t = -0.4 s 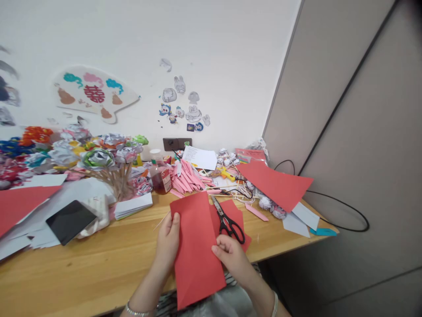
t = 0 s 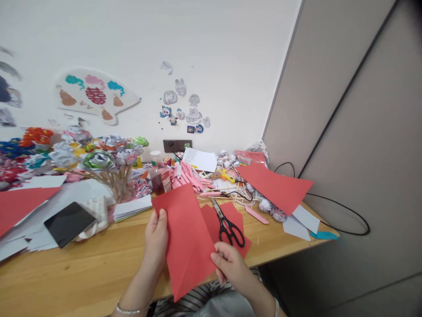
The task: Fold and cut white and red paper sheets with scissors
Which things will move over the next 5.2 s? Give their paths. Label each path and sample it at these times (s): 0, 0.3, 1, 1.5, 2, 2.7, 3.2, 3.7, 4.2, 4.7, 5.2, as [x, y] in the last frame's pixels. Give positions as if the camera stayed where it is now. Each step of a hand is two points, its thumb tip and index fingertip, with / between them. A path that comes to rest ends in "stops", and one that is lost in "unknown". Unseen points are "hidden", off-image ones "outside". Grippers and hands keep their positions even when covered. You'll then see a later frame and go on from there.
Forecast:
creased red paper sheets: [185, 240] [186, 231] [183, 222] [183, 228] [185, 222] [185, 234] [178, 215] [164, 191] [151, 168] [171, 178] [181, 186]
black-handled scissors: [226, 225] [226, 225] [226, 225] [226, 225] [226, 225] [225, 233] [224, 238] [242, 224] [233, 247] [212, 259] [213, 248]
left hand: [166, 209]/[171, 207] [160, 216]/[180, 211] [185, 234]/[178, 208] [167, 227]/[189, 226] [176, 241]/[176, 228] [171, 234]/[166, 223] [164, 217]/[156, 205] [150, 200]/[142, 189] [141, 180]/[123, 163] [157, 187]/[142, 170] [166, 195]/[153, 181]
right hand: [211, 251]/[212, 260] [211, 245]/[213, 255] [191, 266]/[198, 228] [206, 244]/[201, 230] [210, 248]/[201, 235] [224, 225]/[219, 223] [227, 232]/[229, 226] [238, 236]/[235, 227] [230, 275]/[222, 243] [216, 303]/[205, 256] [223, 285]/[204, 246]

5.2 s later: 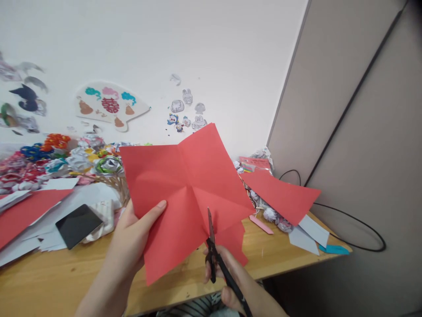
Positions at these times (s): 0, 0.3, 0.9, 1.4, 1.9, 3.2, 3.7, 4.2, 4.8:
creased red paper sheets: [185, 192] [184, 193] [183, 192] [183, 192] [186, 194] [187, 202] [191, 213] [196, 208] [200, 211]
black-handled scissors: [216, 257] [214, 257] [215, 254] [215, 253] [218, 257] [218, 256] [221, 255] [223, 254] [226, 253]
left hand: [170, 201]/[159, 186] [169, 202]/[158, 187] [171, 200]/[161, 190] [172, 200]/[162, 190] [169, 200]/[158, 186] [175, 213]/[173, 209] [177, 214]/[177, 210] [181, 216]/[182, 210] [187, 216]/[186, 215]
right hand: [224, 296]/[206, 254] [223, 292]/[206, 255] [220, 290]/[209, 265] [218, 288]/[210, 270] [215, 293]/[210, 268] [221, 289]/[212, 272] [229, 278]/[215, 269] [224, 274]/[215, 268] [222, 266]/[222, 270]

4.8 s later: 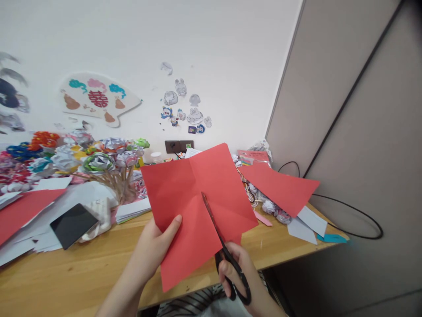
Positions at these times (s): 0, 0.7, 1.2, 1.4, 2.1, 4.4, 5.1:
creased red paper sheets: [196, 207] [187, 216] [195, 225] [197, 225] [199, 225] [207, 236] [199, 227]
black-handled scissors: [224, 248] [224, 243] [225, 244] [226, 244] [225, 239] hidden [223, 224]
left hand: [182, 213]/[182, 211] [181, 220]/[180, 214] [190, 222]/[191, 219] [192, 221]/[192, 217] [195, 224]/[196, 223] [204, 236]/[203, 234] [200, 231]/[201, 229]
right hand: [219, 262]/[220, 265] [241, 249]/[222, 265] [223, 251]/[222, 263] [221, 251]/[221, 262] [222, 245]/[221, 256] unknown

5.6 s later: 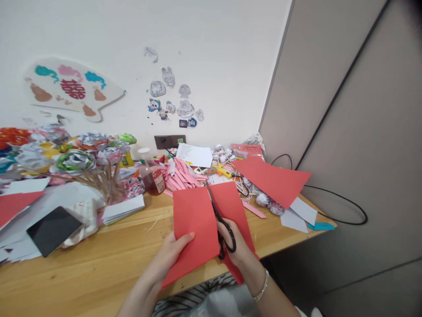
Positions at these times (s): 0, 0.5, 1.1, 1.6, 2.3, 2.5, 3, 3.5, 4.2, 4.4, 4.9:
creased red paper sheets: [194, 229] [183, 235] [171, 243] [181, 253] [193, 235] [189, 237] [194, 233] [195, 232] [194, 241] [193, 233] [193, 231]
red paper half-sheet piece: [232, 214] [225, 229] [225, 227] [213, 217] hidden hidden hidden hidden hidden hidden hidden
black-handled scissors: [219, 219] [236, 204] [250, 214] stops
left hand: [197, 232]/[198, 229] [182, 232]/[182, 229] [172, 239]/[173, 235] [176, 238]/[180, 234] [173, 243]/[178, 235] [164, 240]/[163, 233] [177, 239]/[181, 229] [178, 242]/[181, 225] [175, 244]/[180, 235] [177, 241]/[182, 231] [175, 231]/[180, 229]
right hand: [216, 220]/[212, 232] [234, 211]/[234, 208] [248, 254]/[226, 230] [228, 242]/[214, 223] [212, 223]/[211, 222] [216, 233]/[214, 223] [216, 234]/[214, 222] [217, 236]/[216, 220] [217, 239]/[216, 228] [215, 241]/[213, 231] [216, 226]/[213, 221]

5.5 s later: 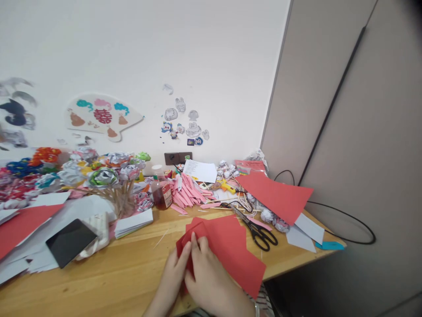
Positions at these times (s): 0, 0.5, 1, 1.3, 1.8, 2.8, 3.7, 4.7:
creased red paper sheets: [192, 241] [195, 254] [196, 258] [199, 264] [201, 261] [195, 250] [192, 236] [200, 244]
left hand: [190, 246]/[194, 245] [185, 238]/[192, 240] [189, 241]/[195, 244] [196, 247]/[199, 252] [200, 244]/[204, 247] [190, 234]/[196, 238] [191, 234]/[191, 253] [198, 261]/[196, 225]
right hand: [189, 268]/[191, 234] [204, 243]/[207, 231] [204, 245]/[200, 248] [207, 240]/[206, 250] [215, 225]/[220, 239] [211, 243]/[215, 249] [210, 246]/[206, 239] [198, 272]/[208, 233]

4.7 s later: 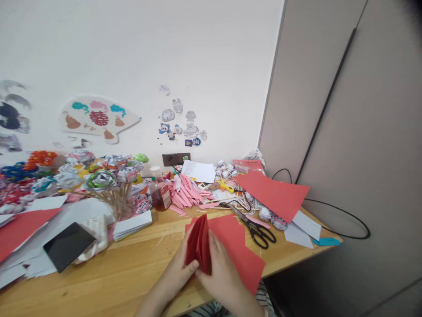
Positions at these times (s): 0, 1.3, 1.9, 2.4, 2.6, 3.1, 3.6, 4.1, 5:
creased red paper sheets: [199, 244] [205, 243] [205, 241] [208, 242] [206, 246] [192, 223] [181, 215] [168, 206] [191, 215]
black-handled scissors: [254, 228] [254, 228] [254, 228] [254, 228] [254, 228] [250, 225] [252, 216] [235, 259] [217, 248]
left hand: [197, 261]/[195, 225] [197, 257]/[199, 232] [188, 241]/[195, 245] [189, 245]/[190, 240] [189, 240]/[192, 247] [177, 229]/[175, 264] unknown
right hand: [198, 271]/[207, 233] [215, 249]/[211, 236] [221, 239]/[217, 230] [226, 227]/[224, 223] [231, 224]/[225, 219] [260, 234]/[256, 225] [260, 229]/[254, 214] [233, 279]/[223, 244] [217, 250]/[206, 247]

